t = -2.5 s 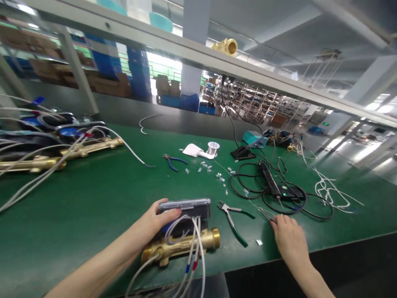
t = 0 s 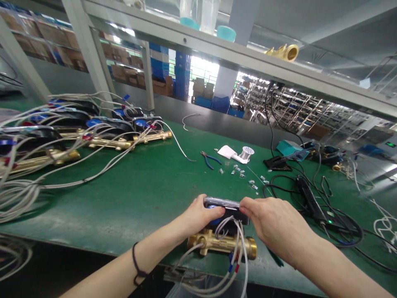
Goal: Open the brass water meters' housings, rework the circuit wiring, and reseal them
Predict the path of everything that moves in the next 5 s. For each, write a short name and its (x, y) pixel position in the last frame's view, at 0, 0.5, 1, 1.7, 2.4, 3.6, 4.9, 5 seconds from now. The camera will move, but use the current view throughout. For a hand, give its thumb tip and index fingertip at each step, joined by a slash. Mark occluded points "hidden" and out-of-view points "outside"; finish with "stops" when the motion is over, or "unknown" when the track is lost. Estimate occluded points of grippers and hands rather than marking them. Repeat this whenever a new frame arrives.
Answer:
clear lid with green circuit board: (222, 203) (224, 203) (227, 202) (227, 202) (228, 202) (229, 201) (228, 196) (228, 193)
black tweezers: hidden hidden hidden (255, 209) (261, 216) (234, 210) hidden hidden
right hand: (246, 209)/(246, 217) (245, 219)/(238, 218) (256, 218)/(251, 222) (261, 212)/(256, 218) (265, 224)/(255, 223) (239, 217)/(235, 220) (251, 209)/(248, 212) (252, 203)/(249, 208)

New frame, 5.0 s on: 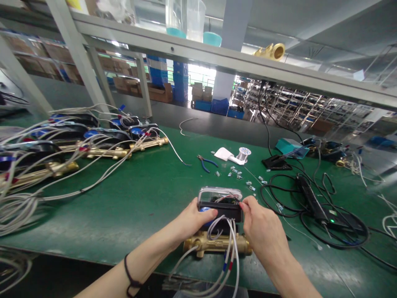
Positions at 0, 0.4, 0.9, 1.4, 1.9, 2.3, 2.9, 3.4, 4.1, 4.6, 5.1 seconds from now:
brass water meter with black housing: (219, 226) (220, 229) (220, 229) (222, 236) (214, 231) (177, 201) (179, 221) stops
clear lid with green circuit board: (220, 196) (220, 191) (222, 195) (222, 195) (214, 190) (223, 206) (216, 238) (223, 236) (219, 235) (222, 231) (222, 232)
black tweezers: hidden hidden (291, 226) (295, 231) (302, 239) (312, 253) (312, 253) (312, 253) (312, 253) (306, 238) (251, 230)
left hand: (221, 211)/(216, 201) (222, 214)/(219, 202) (220, 212)/(216, 209) (219, 227)/(207, 210) (208, 256)/(194, 219) (172, 219)/(181, 203) (172, 255)/(173, 237) (177, 248)/(174, 231) (219, 275)/(229, 262) (226, 277)/(238, 257) (230, 270)/(241, 252)
right hand: (245, 206)/(244, 211) (238, 183)/(239, 188) (298, 231)/(297, 240) (283, 224)/(283, 214) (205, 173)/(215, 184) (236, 217)/(244, 208) (238, 244)/(238, 239) (233, 237)/(230, 248) (283, 248)/(283, 246) (324, 262)/(326, 256) (267, 266)/(255, 249)

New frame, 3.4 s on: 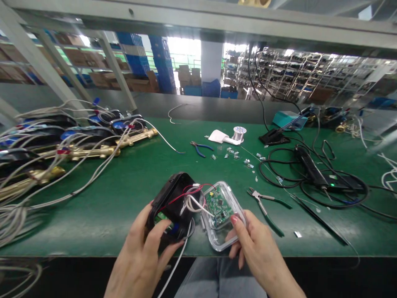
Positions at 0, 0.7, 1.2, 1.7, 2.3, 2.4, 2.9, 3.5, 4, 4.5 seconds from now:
black tweezers: (321, 220) (321, 220) (315, 211) (253, 221) (250, 220) (249, 219) (242, 212) (243, 215) (243, 214) (241, 210)
left hand: (176, 234)/(169, 219) (222, 250)/(230, 237) (229, 251)/(239, 232) (232, 244)/(242, 227) (230, 244)/(240, 227) (231, 244)/(240, 227) (231, 241)/(241, 227) (234, 243)/(242, 226) stops
right hand: (231, 215)/(230, 224) (283, 217)/(283, 215) (322, 224)/(324, 218) (267, 235)/(255, 222) (265, 235)/(253, 221) (265, 236)/(252, 220) (264, 231)/(247, 217) (263, 247)/(249, 223) (268, 252)/(250, 225) (257, 224)/(254, 226)

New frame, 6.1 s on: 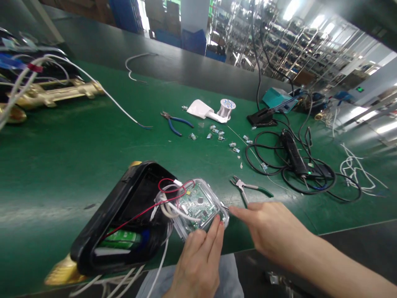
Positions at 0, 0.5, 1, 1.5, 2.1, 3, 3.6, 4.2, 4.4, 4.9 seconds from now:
clear lid with green circuit board: (200, 208) (201, 209) (198, 223) (198, 234) (196, 232) (207, 256) (213, 269) (214, 297) (239, 254) (207, 270)
black tweezers: (226, 207) (235, 210) (237, 248) (235, 260) (278, 202) (296, 205) stops
white rubber gasket: hidden hidden hidden hidden (202, 230) (192, 221) (216, 249) (181, 272) (165, 224) (161, 249)
left hand: (210, 245)/(224, 224) (204, 252)/(223, 232) (201, 279)/(215, 258) outside/(209, 271) (190, 264)/(193, 252) (161, 258)/(168, 254) (202, 279)/(200, 292) (216, 222)/(188, 260) (161, 181)/(117, 227) (164, 264)/(162, 260)
right hand: (248, 223)/(228, 213) (246, 217)/(234, 215) (247, 256)/(239, 263) (239, 269)/(236, 281) (282, 217)/(277, 208) (221, 239)/(193, 231) (233, 224)/(189, 213) (222, 271)/(197, 213) (244, 225)/(213, 198) (224, 241)/(208, 204)

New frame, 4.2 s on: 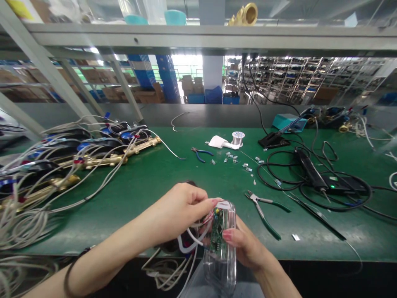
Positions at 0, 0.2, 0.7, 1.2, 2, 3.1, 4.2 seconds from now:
brass water meter with black housing: (177, 240) (177, 240) (177, 240) (177, 240) (192, 208) (187, 211) (188, 209)
clear lid with green circuit board: (220, 246) (239, 231) (221, 246) (220, 245) (213, 251) stops
white rubber gasket: (202, 225) (194, 202) (192, 213) (193, 219) (196, 207) stops
left hand: (220, 201)/(206, 223) (192, 179)/(175, 199) (193, 217)/(193, 221) (174, 237)/(165, 218) (171, 207)/(172, 193) (171, 201)/(168, 204) (174, 197)/(174, 195)
right hand: (226, 234)/(214, 207) (245, 215)/(226, 201) (233, 229)/(224, 207) (211, 200)/(207, 196) (219, 201)/(218, 200) (216, 201)/(226, 214) (215, 189)/(218, 191)

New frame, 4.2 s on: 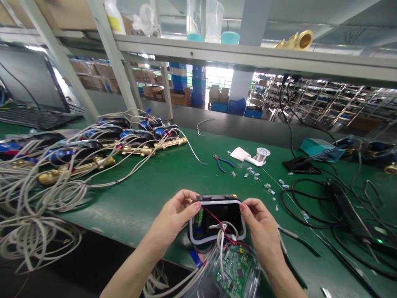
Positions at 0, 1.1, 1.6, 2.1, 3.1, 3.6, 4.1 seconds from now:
clear lid with green circuit board: (233, 273) hidden (225, 259) (225, 283) (218, 278) stops
right hand: (242, 204)/(241, 207) (241, 223)/(248, 241) (242, 219)/(246, 238) (240, 227)/(246, 248) (238, 233)/(243, 249) (238, 233)/(245, 251) (238, 234)/(246, 252)

